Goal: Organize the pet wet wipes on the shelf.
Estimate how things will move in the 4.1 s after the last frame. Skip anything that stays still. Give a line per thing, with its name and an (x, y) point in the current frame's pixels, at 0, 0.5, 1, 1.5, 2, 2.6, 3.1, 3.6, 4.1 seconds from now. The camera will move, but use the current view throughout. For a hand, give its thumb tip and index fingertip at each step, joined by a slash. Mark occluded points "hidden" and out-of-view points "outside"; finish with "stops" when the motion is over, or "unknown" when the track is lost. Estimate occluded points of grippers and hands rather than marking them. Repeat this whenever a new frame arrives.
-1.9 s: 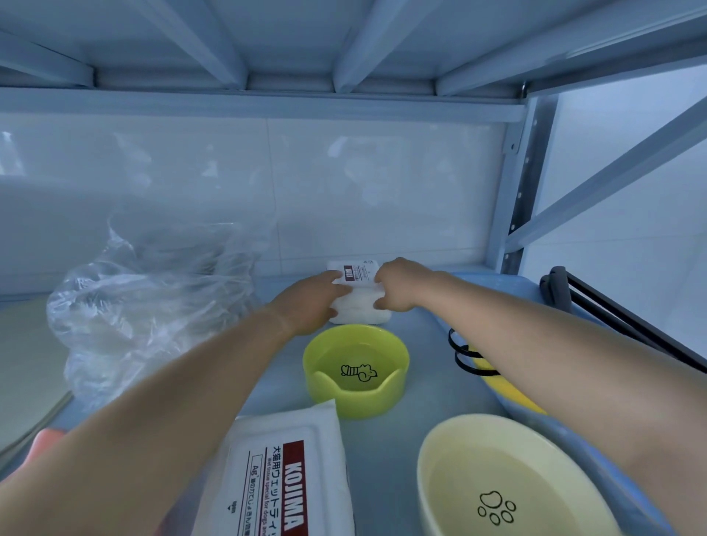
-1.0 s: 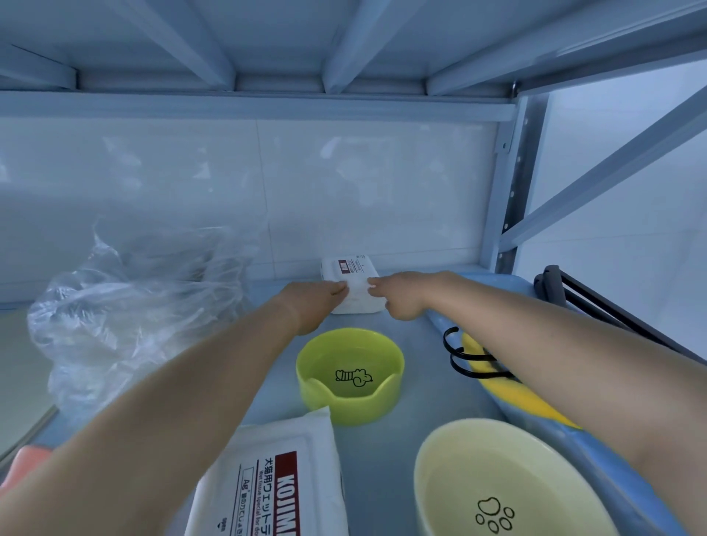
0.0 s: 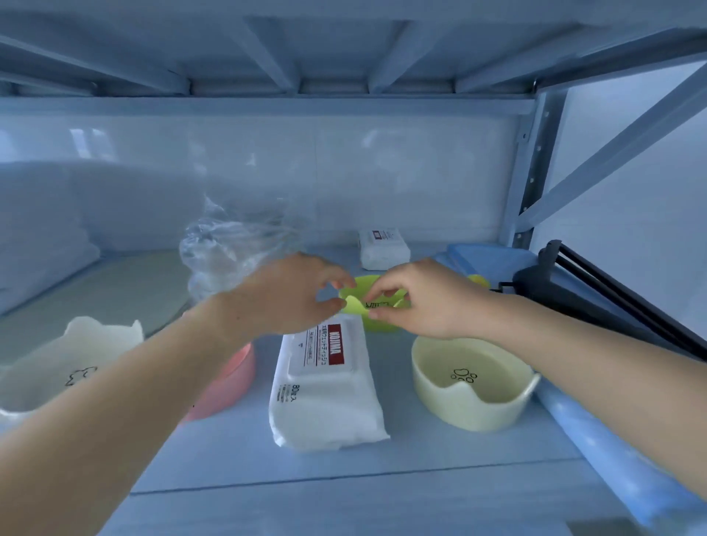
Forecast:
white wet wipes pack: (325, 378) (326, 363) (331, 370) (336, 373) (331, 360) (357, 265) (396, 228) (401, 227) (396, 222)
left hand: (344, 298)/(356, 283) (325, 420)/(333, 358) (317, 461)/(322, 372) (313, 461)/(319, 385) (283, 420)/(304, 373) (322, 290)/(343, 247) (375, 256)/(397, 217) (371, 236)/(392, 212) (367, 222)/(388, 205)
right hand: (367, 312)/(359, 300) (342, 425)/(331, 379) (333, 467)/(329, 361) (331, 451)/(329, 368) (322, 424)/(314, 367) (357, 297)/(353, 249) (407, 242)/(403, 215) (407, 236)/(402, 213) (414, 222)/(398, 209)

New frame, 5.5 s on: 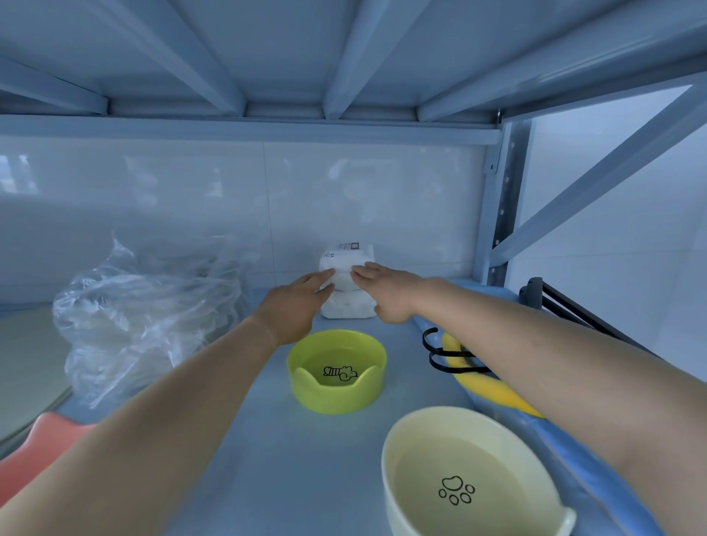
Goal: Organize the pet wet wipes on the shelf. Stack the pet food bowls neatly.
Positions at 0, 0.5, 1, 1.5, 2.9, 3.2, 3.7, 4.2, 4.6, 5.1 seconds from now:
clear plastic bag of supplies: (152, 318) (152, 318) (152, 318) (152, 318) (201, 294) (231, 286) (255, 278) (260, 278) (264, 277) (264, 283)
left hand: (301, 304)/(334, 276) (331, 312)/(341, 292) (293, 301)/(305, 286) (129, 289)/(140, 268) (190, 309)/(195, 274) (226, 318)/(226, 266) (245, 305)/(249, 254) (252, 304)/(253, 255) (257, 302)/(259, 255) (254, 310)/(261, 244)
right hand: (379, 301)/(354, 266) (378, 300)/(352, 271) (317, 306)/(305, 283) (196, 296)/(191, 266) (200, 321)/(215, 274) (244, 319)/(245, 270) (268, 306)/(266, 261) (274, 305)/(271, 261) (279, 303)/(276, 263) (300, 295)/(290, 250)

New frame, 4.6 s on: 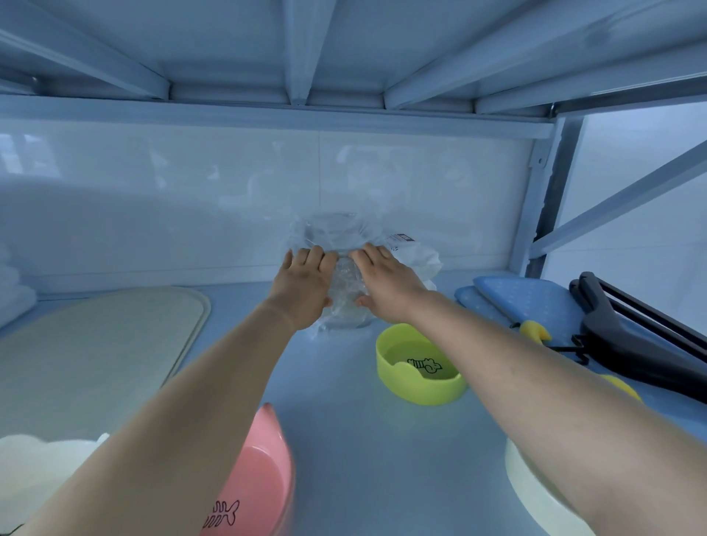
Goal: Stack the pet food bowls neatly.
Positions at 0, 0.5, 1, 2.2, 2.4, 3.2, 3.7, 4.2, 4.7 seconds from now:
lime green pet bowl: (421, 364) (421, 364) (421, 364) (429, 385) (440, 391) (448, 417) (440, 399) (411, 377) (386, 375)
cream paw-print pet bowl: (544, 490) (544, 490) (544, 490) (544, 490) (544, 490) outside outside (589, 485) (545, 453)
left hand: (333, 295)/(333, 248) (341, 305)/(350, 240) (419, 362)/(434, 337) (429, 405)/(434, 389) (445, 422)/(456, 386) (567, 534)/(567, 509) (429, 418)/(451, 372) (402, 389)/(416, 377) (371, 387)/(388, 375)
right hand: (356, 296)/(352, 257) (389, 290)/(376, 246) (447, 344)/(432, 329) (485, 414)/(455, 390) (531, 422)/(500, 396) outside (575, 526)/(553, 496) (537, 476)/(529, 464) (504, 445)/(512, 445)

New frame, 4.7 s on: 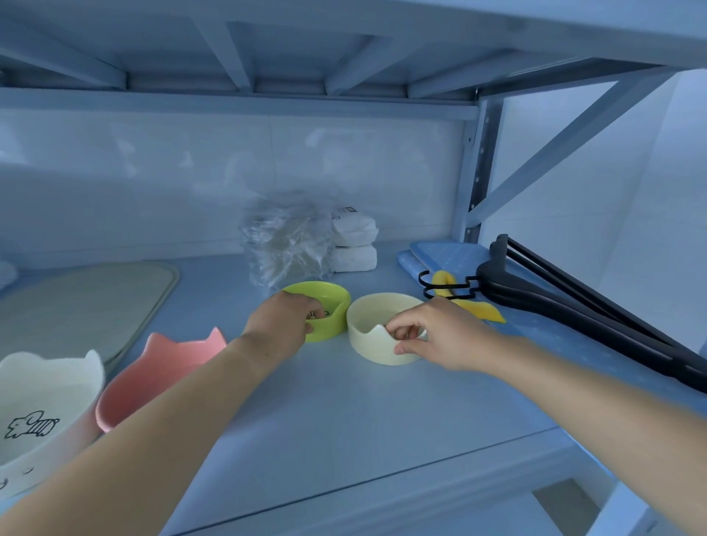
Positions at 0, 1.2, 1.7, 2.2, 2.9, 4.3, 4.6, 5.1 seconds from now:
lime green pet bowl: (315, 309) (300, 317) (300, 317) (300, 317) (304, 313) (67, 372) stops
cream paw-print pet bowl: (386, 327) (290, 278) (290, 282) (299, 282) (299, 281) (247, 288) stops
white Happy pet bowl: (42, 416) (42, 416) (42, 416) (42, 416) (42, 416) (42, 416) (6, 429) outside
pink Enjoy pet bowl: (158, 376) (158, 376) (158, 376) (158, 376) (158, 376) (158, 376) (136, 399) (113, 413)
left hand: (304, 320)/(320, 313) (273, 292)/(271, 269) (271, 290)/(270, 282) (277, 292)/(279, 282) (288, 320)/(286, 294) (52, 422)/(64, 389) (25, 440)/(38, 436) (11, 429)/outside
right hand: (392, 348)/(397, 347) (292, 285)/(300, 285) (287, 300)/(283, 291) (317, 296)/(314, 285) (315, 310)/(308, 291) (94, 408)/(88, 406) (99, 421)/(93, 419) (113, 407)/(114, 400)

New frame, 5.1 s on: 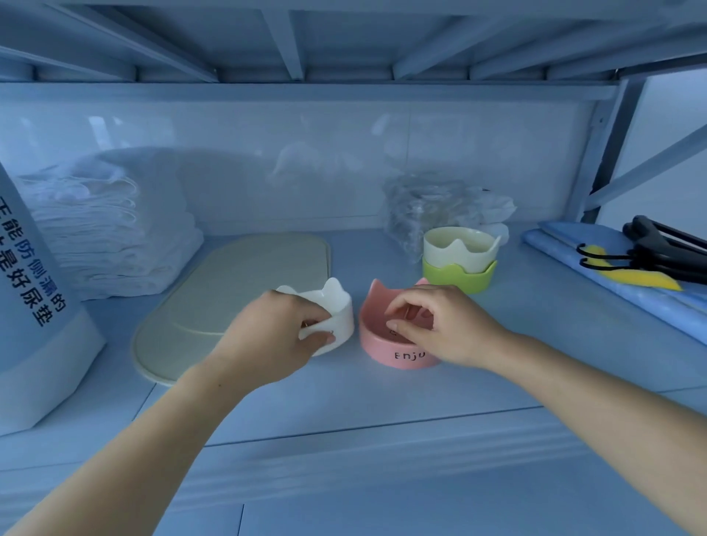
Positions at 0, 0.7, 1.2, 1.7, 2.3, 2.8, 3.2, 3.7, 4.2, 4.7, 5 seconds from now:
white Happy pet bowl: (315, 317) (399, 282) (400, 287) (413, 285) (414, 285) (398, 281) (396, 280) (391, 276) (382, 271) (385, 278) (400, 288)
pink Enjoy pet bowl: (399, 326) (426, 338) (426, 338) (426, 338) (426, 338) (399, 325) (409, 328) (390, 316) (388, 315) (394, 320) (404, 331)
left hand: (327, 332)/(305, 346) (425, 308)/(432, 293) (432, 327)/(429, 325) (422, 328)/(431, 320) (428, 341)/(437, 327) (366, 319)/(378, 301) (407, 332)/(419, 311) (383, 310)/(390, 290) (376, 280)/(388, 269) (389, 311)/(384, 287) (398, 323)/(390, 304)
right hand: (389, 324)/(387, 320) (448, 301)/(433, 278) (451, 307)/(442, 297) (460, 318)/(449, 298) (448, 318)/(447, 311) (432, 305)/(413, 270) (434, 305)/(427, 290) (420, 284)/(405, 251) (412, 285)/(415, 269) (418, 295)/(420, 282) (429, 307)/(434, 296)

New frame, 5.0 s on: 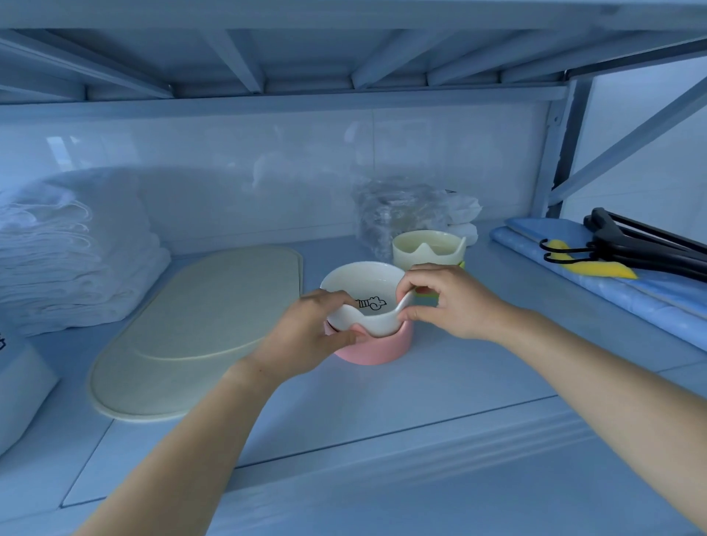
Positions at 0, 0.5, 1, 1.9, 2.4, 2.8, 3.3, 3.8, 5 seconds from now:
lime green pet bowl: (430, 282) (430, 282) (430, 282) (430, 282) (525, 265) (492, 268) (478, 270) (469, 272) (436, 278)
white Happy pet bowl: (367, 297) (375, 299) (436, 301) (491, 262) (489, 261) (488, 258) (474, 246) (463, 239) (469, 237)
pink Enjoy pet bowl: (372, 341) (381, 346) (452, 347) (521, 295) (510, 294) (501, 289) (483, 276) (470, 268) (478, 265)
left hand: (366, 334)/(358, 314) (372, 354)/(362, 304) (446, 354)/(427, 310) (536, 295)/(510, 254) (475, 267)/(460, 230) (448, 273)/(445, 238) (449, 271)/(443, 247) (453, 274)/(448, 246) (341, 350)/(338, 330)
right hand: (397, 315)/(400, 304) (406, 349)/(402, 287) (479, 352)/(479, 303) (550, 283)/(535, 261) (543, 289)/(534, 268) (533, 282)/(526, 266) (514, 271)/(506, 252) (503, 258)/(493, 245) (368, 330)/(357, 321)

